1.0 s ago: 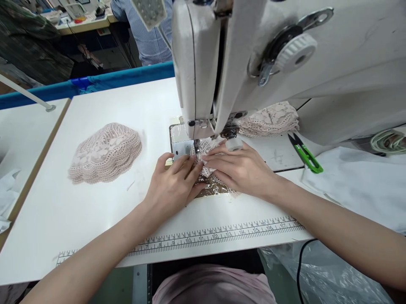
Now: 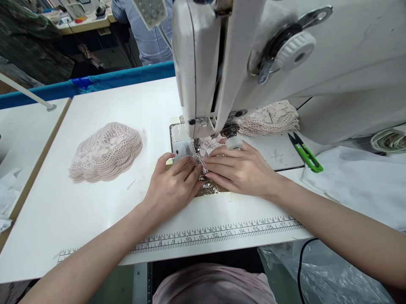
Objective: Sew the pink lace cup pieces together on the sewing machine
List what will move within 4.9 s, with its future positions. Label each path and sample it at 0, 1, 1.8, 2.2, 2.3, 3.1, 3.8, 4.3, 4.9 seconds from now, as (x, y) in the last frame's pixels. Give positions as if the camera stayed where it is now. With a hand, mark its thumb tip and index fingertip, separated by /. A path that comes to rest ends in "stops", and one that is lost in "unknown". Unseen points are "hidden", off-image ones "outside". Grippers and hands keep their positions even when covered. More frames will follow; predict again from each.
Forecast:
pink lace cup piece: (204, 151) (205, 148) (204, 147) (205, 145) (205, 144) (199, 171) (179, 158) (178, 157) (179, 155)
left hand: (202, 177)/(202, 167) (201, 174)/(202, 162) (204, 173)/(202, 156) (204, 173)/(202, 155) (204, 172)/(203, 155) (184, 165)/(192, 156) (202, 176)/(201, 160) (203, 177)/(202, 161) (196, 174)/(200, 174)
right hand: (208, 172)/(205, 168) (208, 166)/(202, 160) (207, 161)/(202, 154) (207, 161)/(201, 153) (207, 161)/(201, 153) (215, 159)/(209, 155) (211, 167)/(203, 162) (209, 169)/(202, 160) (221, 168)/(203, 161)

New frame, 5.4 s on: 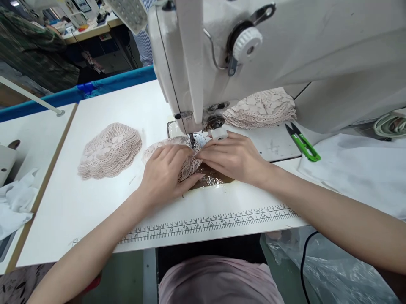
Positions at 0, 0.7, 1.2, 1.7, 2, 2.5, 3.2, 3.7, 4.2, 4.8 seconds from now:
pink lace cup piece: (176, 155) (197, 152) (177, 149) (173, 145) (172, 145) (170, 142) (168, 141) (168, 142) (166, 139) (165, 134)
left hand: (197, 169)/(195, 154) (196, 151)/(196, 148) (192, 166)/(199, 158) (189, 167)/(199, 157) (189, 163)/(198, 155) (188, 161)/(198, 152) (188, 159)/(196, 152) (192, 165)/(195, 157) (191, 161)/(194, 151) (192, 157)/(192, 144)
right hand: (203, 153)/(198, 157) (200, 141)/(201, 142) (207, 161)/(203, 166) (207, 161)/(202, 167) (206, 159)/(201, 164) (203, 155)/(197, 159) (200, 157)/(195, 153) (201, 158)/(197, 155) (200, 155)/(195, 148) (202, 154)/(196, 147)

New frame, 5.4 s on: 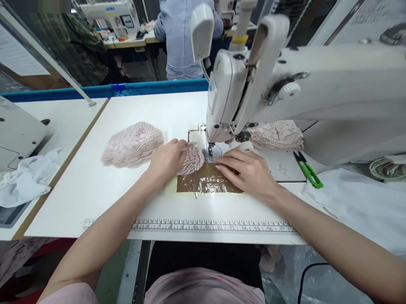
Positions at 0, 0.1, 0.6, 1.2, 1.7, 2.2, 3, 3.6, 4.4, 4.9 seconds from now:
pink lace cup piece: (189, 159) (189, 167) (184, 178) (152, 205) (134, 142) (140, 143) (133, 141) stops
pink lace cup piece: hidden hidden hidden hidden hidden hidden (266, 128) (263, 150) (210, 208) (205, 192)
left hand: (184, 149)/(185, 145) (182, 148)/(182, 149) (168, 199)/(170, 199) (135, 194)/(137, 197) (122, 123)/(124, 128) (126, 144)/(130, 132) (203, 179)/(210, 173) (223, 186)/(238, 163) (222, 185)/(206, 192) (208, 169)/(204, 166)
right hand: (220, 165)/(215, 161) (217, 167)/(213, 161) (189, 166)/(178, 165) (163, 179)/(151, 186) (146, 140)/(141, 124) (160, 145)/(156, 126) (279, 136)/(275, 133) (252, 166)/(258, 168) (219, 190)/(217, 180) (213, 167)/(215, 170)

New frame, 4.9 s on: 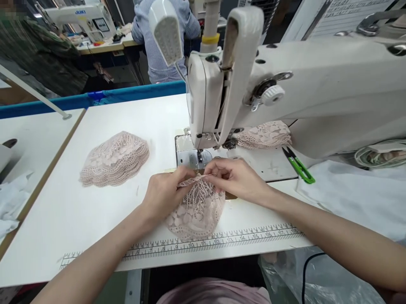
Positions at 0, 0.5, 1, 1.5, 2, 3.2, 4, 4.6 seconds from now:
pink lace cup piece: (197, 208) (198, 209) (198, 210) (198, 211) (198, 211) (200, 216) (208, 195) (209, 191)
left hand: (197, 180)/(193, 177) (194, 181)/(197, 178) (197, 183)/(197, 180) (199, 184)/(197, 182) (196, 184)/(194, 187) (198, 187)/(198, 180) (204, 182)/(211, 172) (206, 180)/(207, 169)
right hand: (202, 179)/(205, 181) (206, 181)/(205, 179) (207, 182)/(207, 183) (208, 181)/(204, 182) (209, 182)/(204, 183) (206, 179)/(207, 184) (213, 166)/(206, 163) (213, 166)/(209, 160)

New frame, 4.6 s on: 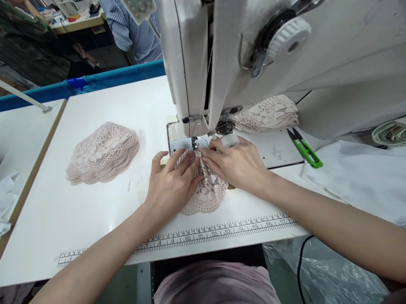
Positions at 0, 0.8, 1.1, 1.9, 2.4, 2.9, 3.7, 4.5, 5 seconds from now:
pink lace cup piece: (204, 183) (204, 182) (204, 180) (198, 165) (197, 154) (196, 165) (195, 157) (197, 151) (194, 152)
left hand: (199, 172)/(201, 159) (199, 171)/(199, 158) (199, 170)/(199, 157) (181, 174)/(190, 182) (198, 162)/(188, 173) (195, 181)/(197, 178) (190, 171)/(201, 164) (192, 159)/(199, 157) (194, 162)/(199, 166)
right hand: (207, 155)/(203, 149) (207, 154)/(202, 147) (207, 153)/(203, 147) (216, 173)/(215, 172) (211, 151)/(204, 151) (214, 169)/(210, 175) (213, 159)/(205, 163) (207, 153)/(202, 155) (205, 157)/(202, 160)

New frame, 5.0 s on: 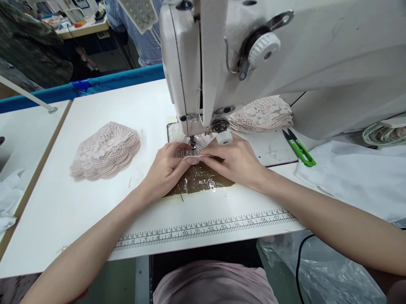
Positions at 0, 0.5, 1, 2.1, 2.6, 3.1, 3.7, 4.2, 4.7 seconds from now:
pink lace cup piece: (192, 150) (188, 155) (188, 147) (182, 140) (181, 139) (180, 138) (178, 135) (177, 135) (194, 173)
left hand: (192, 159)/(197, 164) (192, 175)/(199, 165) (191, 165)/(200, 157) (191, 169)/(200, 157) (191, 169)/(198, 158) (190, 166)/(197, 156) (190, 164)/(195, 153) (184, 158)/(180, 151) (185, 161)/(191, 156)
right hand: (203, 155)/(199, 158) (205, 162)/(203, 166) (206, 154)/(203, 159) (203, 159)/(197, 155) (203, 156)/(198, 153) (203, 154)/(198, 152) (203, 154)/(198, 148) (205, 153)/(199, 147) (200, 163)/(200, 164)

